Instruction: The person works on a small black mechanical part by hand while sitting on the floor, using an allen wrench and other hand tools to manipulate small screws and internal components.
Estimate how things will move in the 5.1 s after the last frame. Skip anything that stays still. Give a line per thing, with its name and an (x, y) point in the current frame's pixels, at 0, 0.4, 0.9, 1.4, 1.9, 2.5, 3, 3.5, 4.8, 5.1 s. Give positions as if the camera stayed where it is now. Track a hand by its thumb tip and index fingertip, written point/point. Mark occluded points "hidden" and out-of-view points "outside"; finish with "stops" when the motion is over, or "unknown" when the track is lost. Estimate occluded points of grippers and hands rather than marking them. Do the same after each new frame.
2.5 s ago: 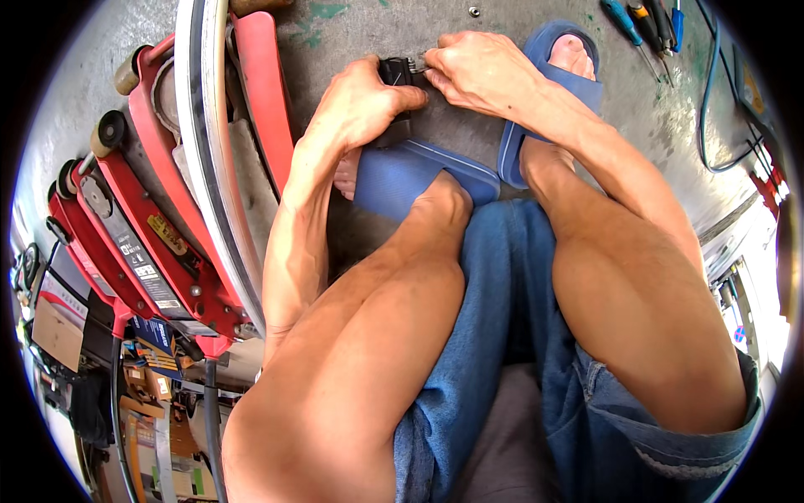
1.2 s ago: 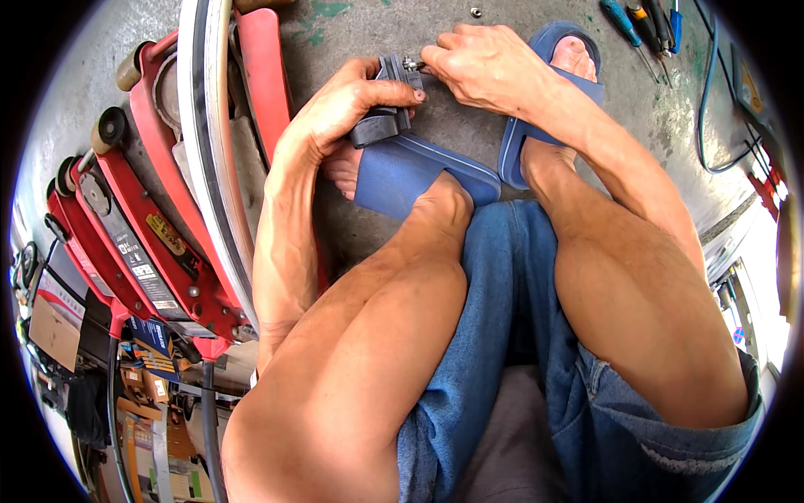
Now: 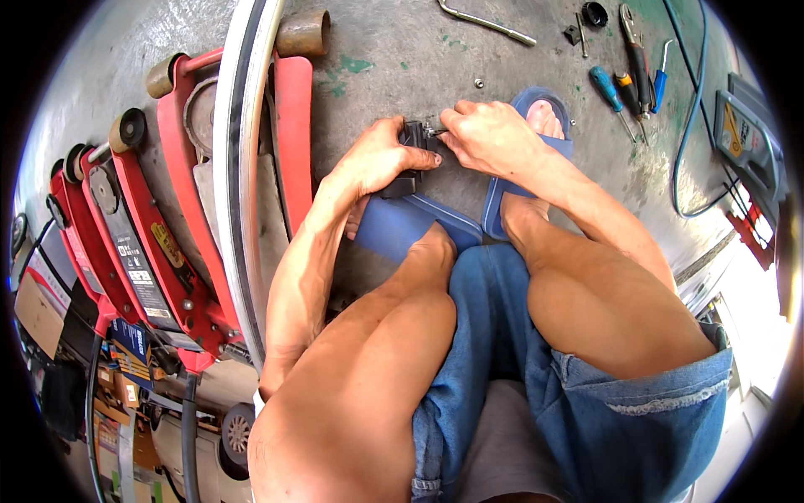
small black mechanical part: (408, 157) (411, 158) (415, 161) (421, 160) (424, 165) (426, 162) (425, 160) stops
L-shaped chrome socket wrench: (485, 24) (472, 18) (485, 24) (470, 103) (469, 107) (471, 111) (475, 123) (498, 164) (487, 190) (490, 58)
thin flat metal spanner: (442, 131) (466, 130) stops
left hand: (434, 163)/(415, 146) (440, 162)/(422, 148) (440, 160)/(418, 147) (444, 165)/(424, 150) (445, 168)/(422, 151) (450, 167)/(427, 153) (449, 165)/(420, 156) (443, 156)/(412, 151) stops
right hand: (446, 136)/(460, 127) (489, 45)/(490, 25) (484, 37)/(476, 12) (469, 110)/(448, 99) (484, 108)/(444, 96) (474, 110)/(443, 102) (469, 124)/(465, 116) (453, 158)/(437, 153) (480, 201)/(478, 189) (496, 77)/(460, 51)

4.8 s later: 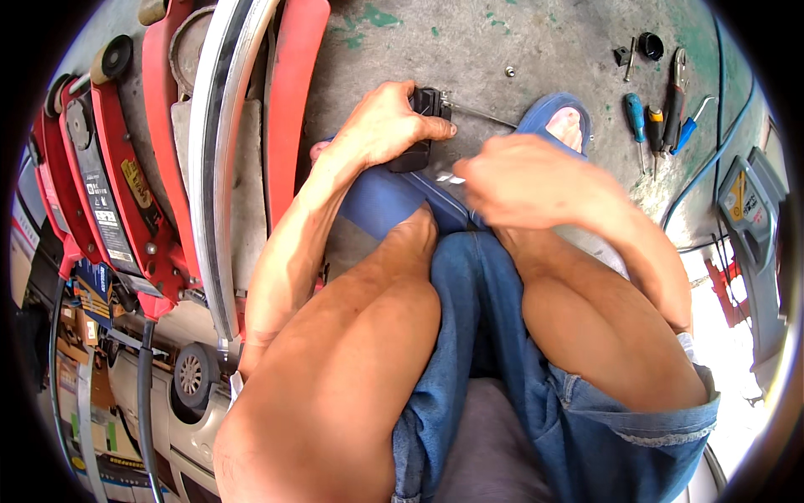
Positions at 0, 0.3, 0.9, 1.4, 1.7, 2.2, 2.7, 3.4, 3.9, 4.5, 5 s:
L-shaped chrome socket wrench: (490, 184) (540, 53) (503, 89) (493, 106) (498, 109) (495, 101) (490, 104) (505, 84) (500, 84) (495, 93) (498, 101)
thin flat metal spanner: (486, 117) (486, 117) (486, 117) (474, 105) (474, 105) (475, 100) (476, 106) (489, 112) stops
right hand: (481, 193)/(481, 179) (539, 74)/(509, 35) (477, 100)/(480, 77) (480, 115)/(490, 104) (480, 113)/(494, 105) (484, 105)/(493, 96) (482, 109)/(486, 98) (488, 81)/(475, 63) (484, 81)/(461, 66) (502, 94)/(467, 67) (496, 97)/(472, 78)

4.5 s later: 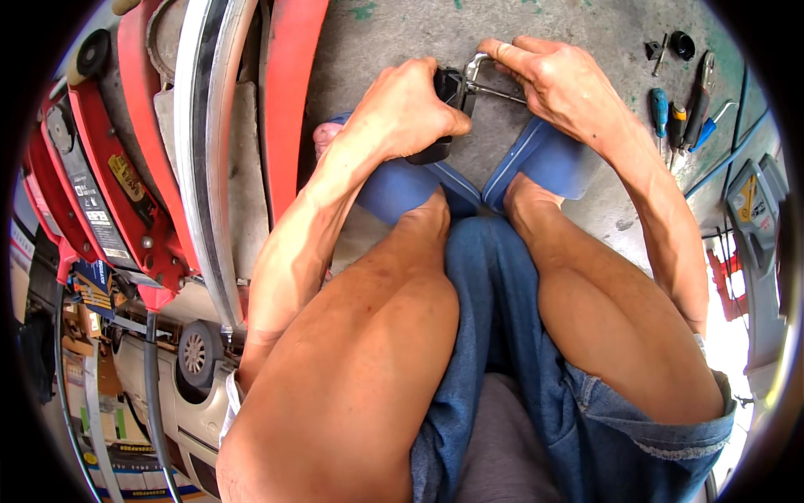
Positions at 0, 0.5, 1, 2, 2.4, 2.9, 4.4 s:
small black mechanical part: (441, 114) (443, 115) (445, 112) (441, 107) (443, 119) (405, 99) (416, 90)
L-shaped chrome socket wrench: (515, 74) (518, 83) (535, 98) (543, 21) (535, 51) (510, 82) (545, 89)
thin flat metal spanner: (505, 96) (505, 96) (505, 96) (505, 96) (505, 96) (485, 80) (509, 71)
left hand: (459, 125)/(431, 98) (460, 127)/(433, 97) (475, 118)/(438, 100) (474, 120)/(439, 93) (491, 134)/(464, 104) (443, 107)/(421, 82) (445, 111)/(442, 56)
right hand: (522, 75)/(485, 44) (516, 78)/(490, 56) (492, 71)/(473, 67) (545, 44)/(539, 24) (528, 54)/(497, 28) (495, 89)/(508, 71) (553, 98)/(526, 66)

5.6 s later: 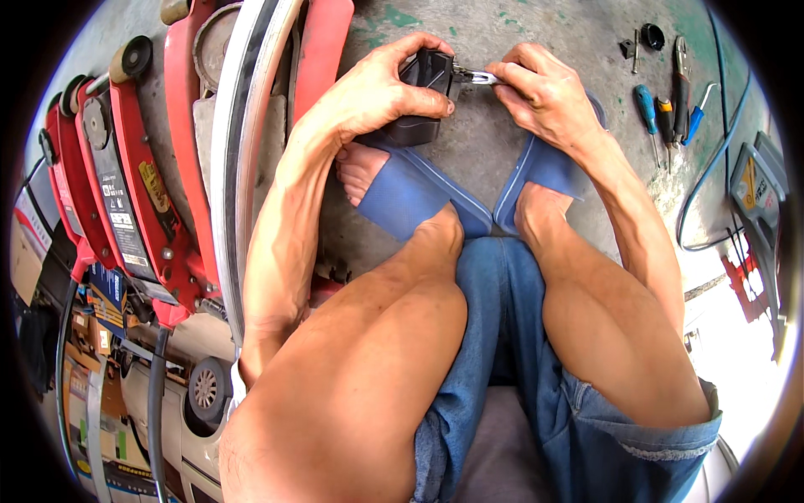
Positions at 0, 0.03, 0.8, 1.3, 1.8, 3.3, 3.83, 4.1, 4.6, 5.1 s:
small black mechanical part: (418, 97) (420, 97) (420, 112) (434, 134) (421, 136) (413, 110) (410, 111) (403, 112) (409, 116) (411, 117)
L-shaped chrome socket wrench: (511, 83) (511, 83) (507, 105) (518, 124) (509, 124) (511, 107) (508, 104) (500, 102) stops
thin flat metal spanner: (480, 74) (479, 74) (470, 96) (476, 118) (462, 120) (465, 89) (454, 88) (444, 88) (447, 85) (443, 93)
left hand: (444, 113)/(448, 60) (444, 113)/(448, 60) (441, 129)/(447, 82) (453, 148)/(449, 108) (444, 150)/(434, 119) (442, 122)/(430, 101) (436, 118)/(422, 102) (431, 119)/(415, 103) (434, 127)/(418, 107) (437, 128)/(422, 107)
right hand: (499, 91)/(490, 73) (497, 90)/(489, 73) (487, 108)/(494, 102) (488, 129)/(498, 121) (483, 131)/(491, 125) (488, 109)/(490, 100) (484, 108)/(481, 95) (478, 107)/(473, 92) (476, 107)/(471, 85) (470, 110)/(472, 95)

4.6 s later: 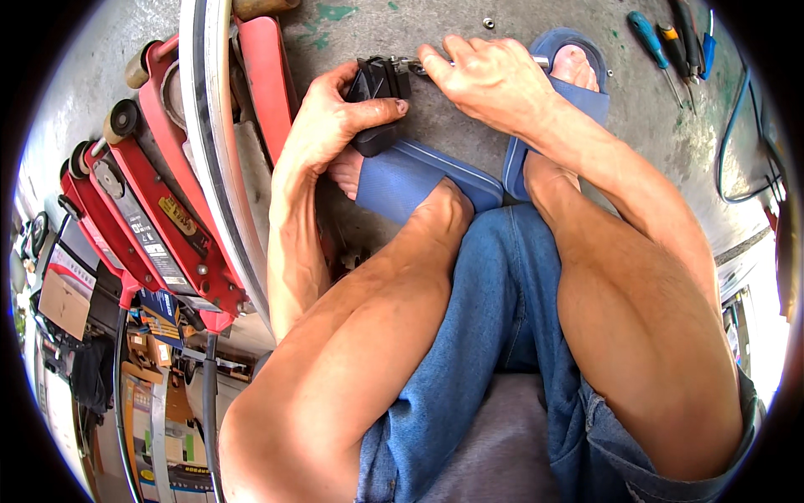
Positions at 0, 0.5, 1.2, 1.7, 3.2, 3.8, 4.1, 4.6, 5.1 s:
small black mechanical part: (378, 103) (381, 103) (389, 112) (393, 109) (398, 117) (402, 117) (402, 116) stops
L-shaped chrome socket wrench: (477, 64) (473, 65) (479, 74) (482, 73) (468, 58) (467, 65) (465, 71) (478, 84) (476, 70)
thin flat metal spanner: (412, 60) (411, 68) (419, 76) (424, 77) (462, 87) stops
left hand: (404, 108)/(388, 90) (407, 108)/(394, 89) (413, 119)/(400, 101) (418, 117)/(401, 101) (416, 123)/(394, 111) (418, 123)/(395, 112) (417, 122)/(395, 112) (425, 118)/(401, 107) (424, 117)/(399, 106)
right hand: (450, 74)/(438, 53) (444, 79)/(441, 63) (449, 87)/(450, 74) (456, 88)/(456, 77) (455, 61)/(427, 51) (472, 68)/(440, 50) (466, 71)/(457, 59) (436, 61)/(434, 61) (432, 52)/(452, 63)

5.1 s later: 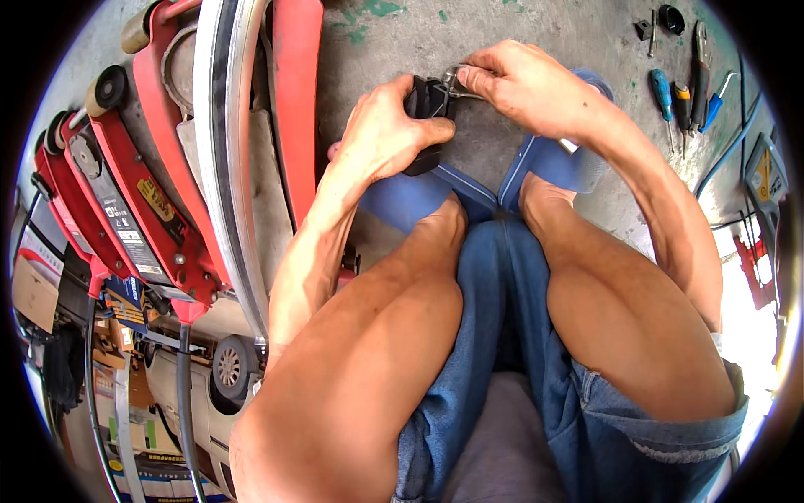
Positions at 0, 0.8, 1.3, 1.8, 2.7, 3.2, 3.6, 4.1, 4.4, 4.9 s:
L-shaped chrome socket wrench: (505, 97) (509, 93) (503, 114) (496, 123) (515, 75) (493, 75) (495, 76) (492, 81) (493, 88) (497, 92)
right hand: (469, 71)/(480, 82) (463, 83)/(454, 71) (466, 81)/(461, 89) (454, 82)/(460, 98) (486, 62)/(478, 63) (468, 73)/(446, 62) (477, 76)/(444, 54) (487, 78)/(443, 58) (490, 85)/(451, 61) (495, 89)/(464, 66)

